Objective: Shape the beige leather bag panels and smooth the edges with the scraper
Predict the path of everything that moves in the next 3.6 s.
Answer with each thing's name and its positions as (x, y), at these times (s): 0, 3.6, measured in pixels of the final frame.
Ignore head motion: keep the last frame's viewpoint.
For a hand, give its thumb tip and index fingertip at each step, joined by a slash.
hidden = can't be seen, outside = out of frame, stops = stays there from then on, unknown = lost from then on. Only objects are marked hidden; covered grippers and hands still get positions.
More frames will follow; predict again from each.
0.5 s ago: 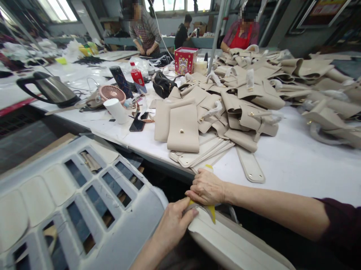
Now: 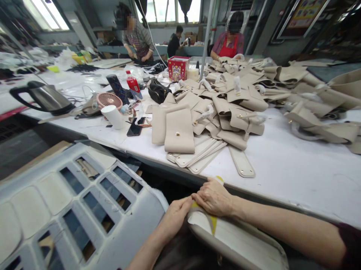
yellow scraper: (209, 211) (204, 245)
beige leather handbag body: (237, 240) (246, 239)
left hand: (193, 198)/(202, 203) (215, 193)/(209, 204)
right hand: (193, 195)/(203, 202) (206, 229)/(189, 249)

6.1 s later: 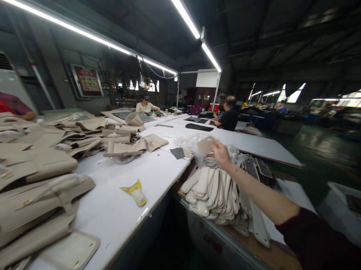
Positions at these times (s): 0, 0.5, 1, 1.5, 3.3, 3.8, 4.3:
beige base panel with studs: (205, 146) outside outside outside outside outside outside
right hand: (211, 141)/(208, 142) outside outside outside outside outside outside

